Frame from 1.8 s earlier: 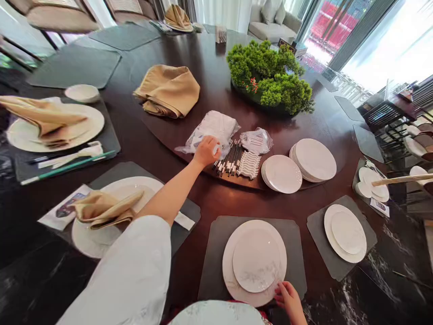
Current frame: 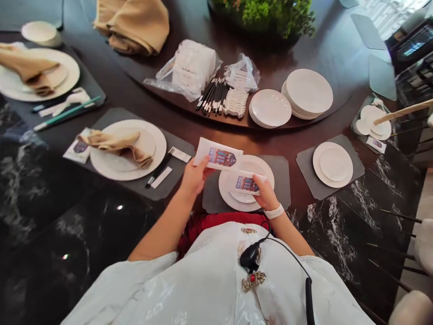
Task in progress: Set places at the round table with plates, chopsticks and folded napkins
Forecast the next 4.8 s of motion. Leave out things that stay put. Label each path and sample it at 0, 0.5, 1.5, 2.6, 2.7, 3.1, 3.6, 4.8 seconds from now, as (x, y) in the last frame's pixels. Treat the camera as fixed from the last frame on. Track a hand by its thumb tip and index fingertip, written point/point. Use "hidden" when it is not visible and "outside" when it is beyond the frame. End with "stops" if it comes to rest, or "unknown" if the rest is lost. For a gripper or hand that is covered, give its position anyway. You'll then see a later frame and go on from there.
wet wipe packet with blue emblem: (219, 156) (210, 193) stops
wet wipe packet with blue emblem: (246, 183) (282, 193) (313, 187) (317, 184) stops
white ceramic chopstick rest: hidden hidden hidden (239, 124) (251, 134) (299, 172) (274, 169) (279, 166)
white ceramic chopstick rest: hidden hidden hidden (239, 123) (249, 131) (297, 175) (283, 193) (302, 183)
left hand: (208, 155)/(210, 154) (209, 186)/(205, 185) (215, 198)/(204, 185) (236, 125)/(238, 124) (250, 136)/(252, 136) (297, 179)/(301, 177) (283, 198)/(286, 194) (302, 190)/(304, 189)
right hand: (252, 175)/(250, 174) (292, 189)/(291, 195) (320, 189)/(324, 189) (282, 159)/(279, 164) (285, 153)/(281, 158) (300, 165)/(292, 165) (272, 164)/(268, 164) (314, 179)/(305, 179)

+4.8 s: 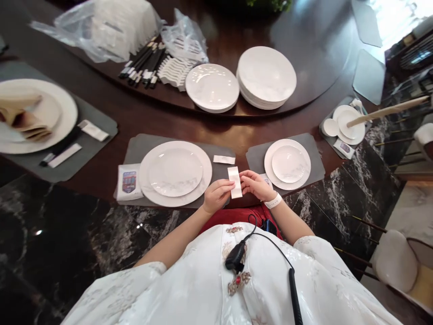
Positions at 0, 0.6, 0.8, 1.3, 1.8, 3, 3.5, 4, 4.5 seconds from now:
white ceramic chopstick rest: (235, 181) (310, 159) (308, 149) (302, 146) (311, 145) stops
left hand: (230, 189)/(235, 188) (296, 179)/(299, 175) (287, 180)/(287, 175) (280, 184)/(276, 181) (269, 177)/(266, 174) (157, 86)/(156, 81) (158, 89)/(157, 83) (159, 88)/(162, 87) (159, 94)/(153, 89)
right hand: (241, 177)/(240, 177) (317, 161)/(316, 160) (317, 149)/(315, 148) (313, 144)/(312, 142) (297, 140)/(292, 142) (239, 158)/(240, 161) (242, 161)/(242, 164) (242, 162)/(241, 164) (240, 161)/(238, 162)

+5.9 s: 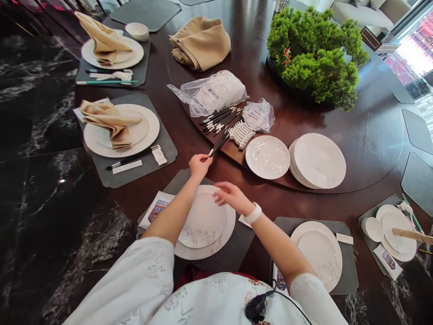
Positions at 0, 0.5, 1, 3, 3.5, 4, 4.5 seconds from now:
pair of black chopsticks: (219, 143) (236, 185) (280, 219) (289, 234) (286, 220) (282, 244) (266, 257)
pair of black chopsticks: (221, 144) (239, 185) (281, 224) (289, 242) (291, 225) (287, 247) (273, 257)
slim white toothpick packet: hidden hidden hidden hidden (276, 182) (272, 258) (259, 270)
slim white toothpick packet: hidden hidden hidden hidden (275, 183) (271, 256) (259, 268)
left hand: (210, 157)/(209, 156) (219, 163)/(222, 169) (252, 126)/(252, 122) (259, 113)/(255, 113) (271, 172)/(267, 170) (269, 273)/(262, 264) (256, 290)/(250, 284)
right hand: (215, 191)/(214, 186) (233, 172)/(231, 179) (276, 214)/(269, 221) (294, 224)/(284, 227) (293, 209)/(285, 212) (284, 235)/(277, 235) (271, 246)/(263, 245)

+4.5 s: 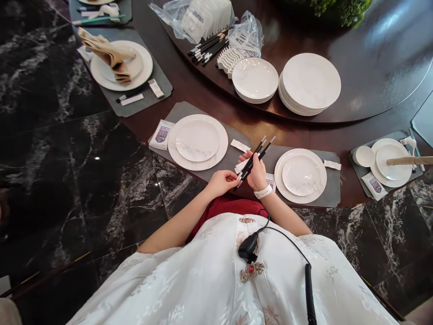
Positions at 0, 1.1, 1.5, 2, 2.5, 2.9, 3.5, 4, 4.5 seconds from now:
pair of black chopsticks: (250, 162) (225, 159) stops
pair of black chopsticks: (256, 161) (270, 166) (269, 165) (254, 166) (255, 158) (241, 165) (237, 168) (264, 191) (304, 208)
slim white toothpick packet: (242, 165) (261, 164) (259, 164) (246, 170) (231, 167) (227, 166) stops
slim white toothpick packet: (244, 168) (262, 166) (260, 166) (247, 171) (253, 171) (236, 173) (229, 178) (257, 195) (302, 216)
left hand: (241, 182)/(238, 182) (220, 174)/(217, 176) (217, 176)/(218, 172) (235, 175)/(239, 165) (224, 161)/(228, 157) (218, 158)/(218, 153) (217, 169)/(219, 168) (255, 174)/(254, 172) (320, 193)/(311, 193)
right hand: (254, 151)/(247, 152) (274, 153)/(265, 153) (271, 153)/(262, 153) (248, 154)/(242, 157) (242, 159)/(242, 162) (228, 164)/(233, 166) (231, 167)/(231, 168) (259, 181)/(262, 173) (306, 204)/(302, 194)

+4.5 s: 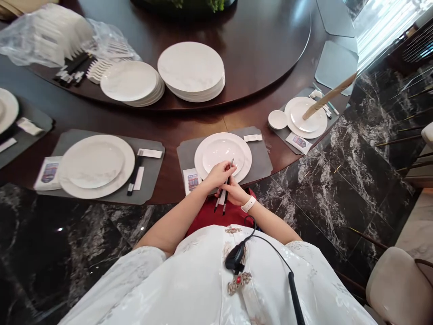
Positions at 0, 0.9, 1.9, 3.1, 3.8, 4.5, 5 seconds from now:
pair of black chopsticks: (225, 188) (259, 156) (252, 156) stops
slim white toothpick packet: (223, 197) (265, 158) (256, 156) (266, 170) (263, 154) (258, 159) (256, 160)
left hand: (237, 167)/(233, 170) (256, 139)/(254, 141) (245, 142)/(248, 140) (245, 143)/(246, 140) (245, 143)/(247, 138) (186, 180)/(186, 176) (57, 146)/(74, 146)
right hand: (216, 183)/(221, 175) (257, 160)/(259, 163) (252, 159)/(254, 160) (263, 166)/(263, 165) (267, 159)/(268, 160) (264, 165)/(265, 168) (176, 122)/(180, 113)

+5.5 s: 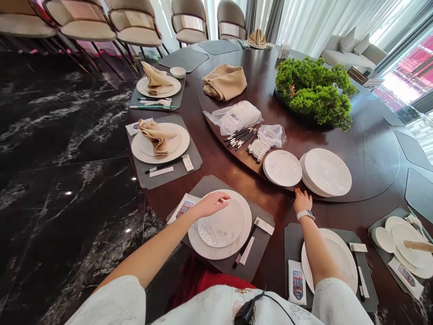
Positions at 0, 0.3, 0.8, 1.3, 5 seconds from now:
dark wooden lazy susan: (298, 122) (301, 122) (302, 119) (302, 115) (284, 105)
tan cloth napkin: (225, 80) (225, 80) (225, 80) (240, 109) (314, 182)
left hand: (228, 201)/(230, 198) (225, 206)/(227, 202) (215, 182)/(215, 180) (232, 132)/(233, 129) (350, 37)/(328, 51)
right hand: (298, 196)/(295, 188) (313, 199)/(308, 191) (301, 204)/(303, 207) (257, 184)/(259, 174) outside

